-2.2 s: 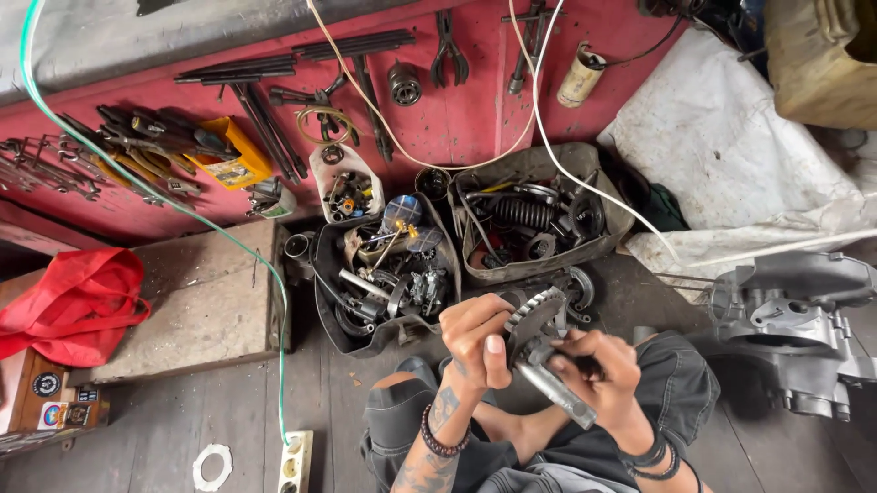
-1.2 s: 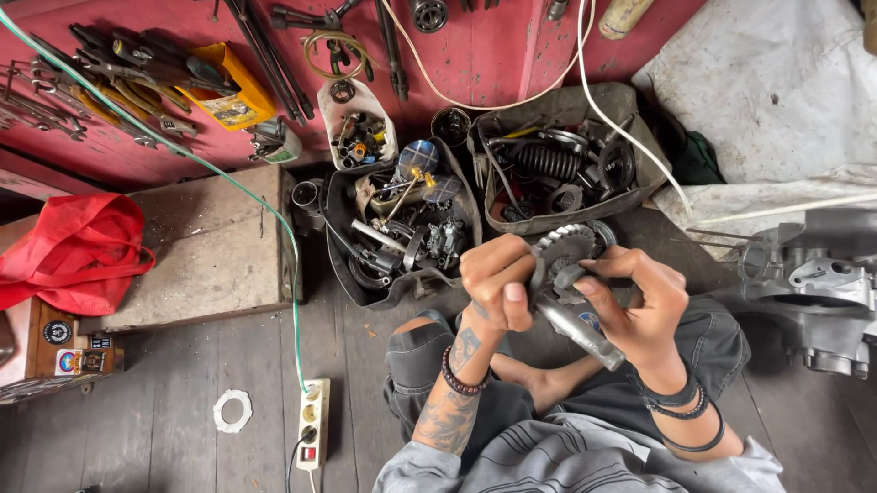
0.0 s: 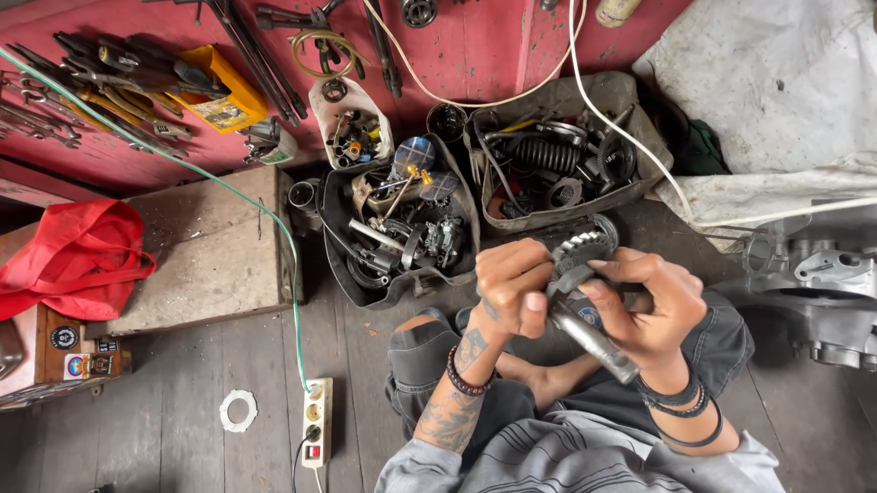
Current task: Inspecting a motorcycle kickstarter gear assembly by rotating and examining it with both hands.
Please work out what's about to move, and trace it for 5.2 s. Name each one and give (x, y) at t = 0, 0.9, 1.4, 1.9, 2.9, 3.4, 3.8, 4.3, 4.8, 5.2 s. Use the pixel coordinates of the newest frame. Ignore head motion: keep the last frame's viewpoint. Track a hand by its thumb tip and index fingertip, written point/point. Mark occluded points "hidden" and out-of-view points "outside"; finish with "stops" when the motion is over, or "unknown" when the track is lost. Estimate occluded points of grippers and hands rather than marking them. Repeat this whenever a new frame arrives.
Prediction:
metal kickstarter gear with shaft: (565, 294) (550, 278) (559, 274) (556, 273) (564, 267) (550, 264) (556, 265) (555, 264) (563, 264) (535, 231)
black wire brush: (600, 288) (588, 292) (619, 262) (589, 286) (611, 266) (618, 245) (585, 278) (607, 266) (617, 282) (601, 299)
left hand: (539, 291)/(547, 290) (513, 269)/(532, 276) (519, 265)/(541, 272) (518, 264)/(532, 277) (537, 261)/(546, 263) (510, 256)/(533, 264) (512, 256)/(536, 269) (508, 250)/(531, 276) (513, 240)/(551, 267) (475, 214)/(536, 261)
right hand: (584, 276)/(599, 273) (576, 274)/(592, 281) (592, 258)/(606, 266) (571, 270)/(587, 271) (589, 252)/(600, 251) (592, 244)/(607, 248) (566, 265)/(582, 268) (588, 254)/(595, 263) (595, 268)/(603, 272) (601, 288)/(590, 269)

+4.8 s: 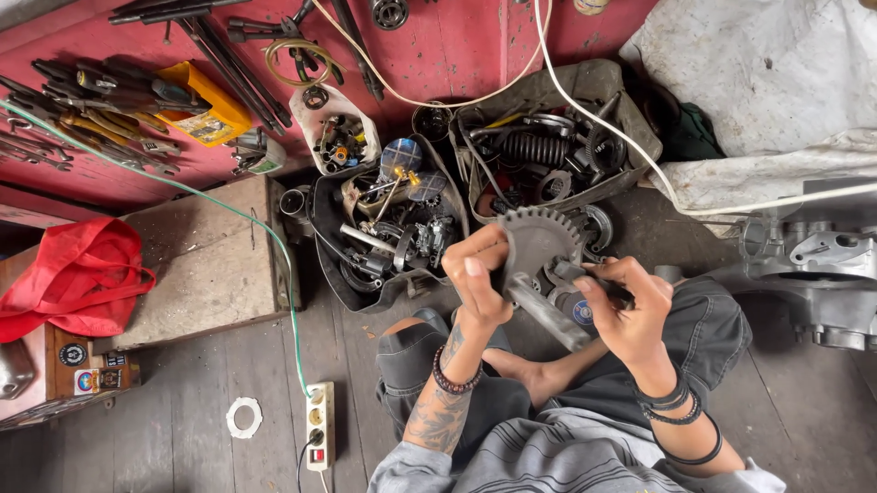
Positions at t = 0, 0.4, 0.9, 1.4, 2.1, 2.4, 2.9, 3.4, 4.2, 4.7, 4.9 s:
metal kickstarter gear with shaft: (532, 271) (510, 235) (539, 228) (560, 269) (586, 327) (580, 327) (585, 320) (578, 313) (558, 328) (566, 333) (568, 335)
black wire brush: (598, 282) (588, 297) (568, 373) (688, 282) (647, 336) (809, 365) (669, 327) (618, 329) stops
left hand: (477, 249)/(522, 273) (448, 221)/(513, 266) (567, 271)/(564, 261) (566, 311)/(558, 301) (566, 321)/(565, 333) (559, 307)/(561, 335) (573, 302)/(563, 331) (573, 329)/(560, 322) (554, 341)/(544, 337) (566, 340)/(554, 332) (561, 339)/(554, 333)
right hand: (575, 269)/(583, 272) (588, 286)/(576, 268) (572, 384)/(559, 380) (666, 315)/(669, 288) (660, 327)/(651, 306) (701, 331)/(682, 313) (646, 334)/(637, 327) (627, 357)/(634, 343) (627, 345)/(629, 328) (627, 345)/(636, 333) (629, 343)/(635, 339)

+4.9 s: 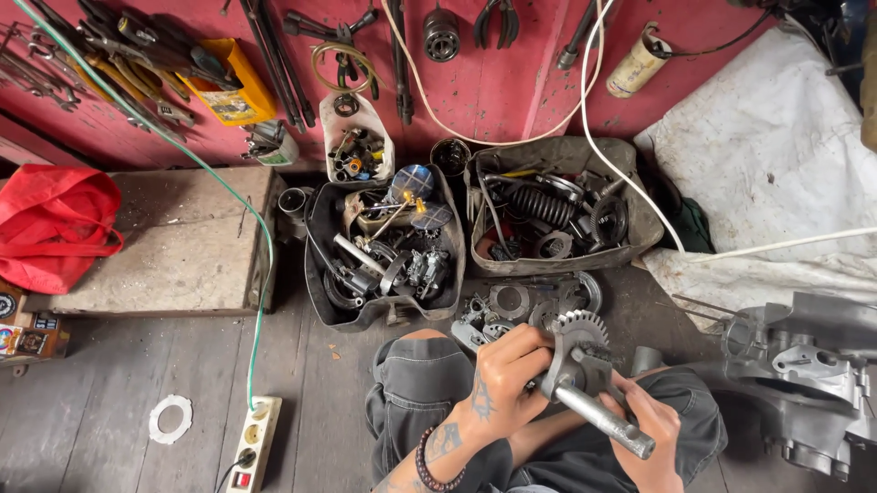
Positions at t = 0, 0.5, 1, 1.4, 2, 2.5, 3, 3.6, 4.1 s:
metal kickstarter gear with shaft: (567, 371) (563, 367) (554, 345) (609, 348) (630, 356) (618, 343) (615, 343) (618, 362) (640, 342)
black wire brush: (606, 378) (594, 384) (663, 369) (769, 392) (849, 405) (726, 361) (702, 385) (699, 426) (701, 366)
left hand: (559, 374)/(554, 366) (549, 370)/(547, 364) (549, 356)/(540, 354) (583, 367)/(588, 356) (621, 366)/(608, 316) (605, 352)/(617, 288) (555, 315)/(610, 281) (595, 349)/(605, 293) (588, 382)/(595, 356)
right hand: (612, 400)/(620, 397) (623, 404)/(604, 407) (648, 414)/(629, 401) (655, 367)/(655, 346) (720, 400)/(698, 379) (656, 388)/(629, 360) (629, 395)/(603, 354) (627, 404)/(611, 390) (664, 361)/(647, 364)

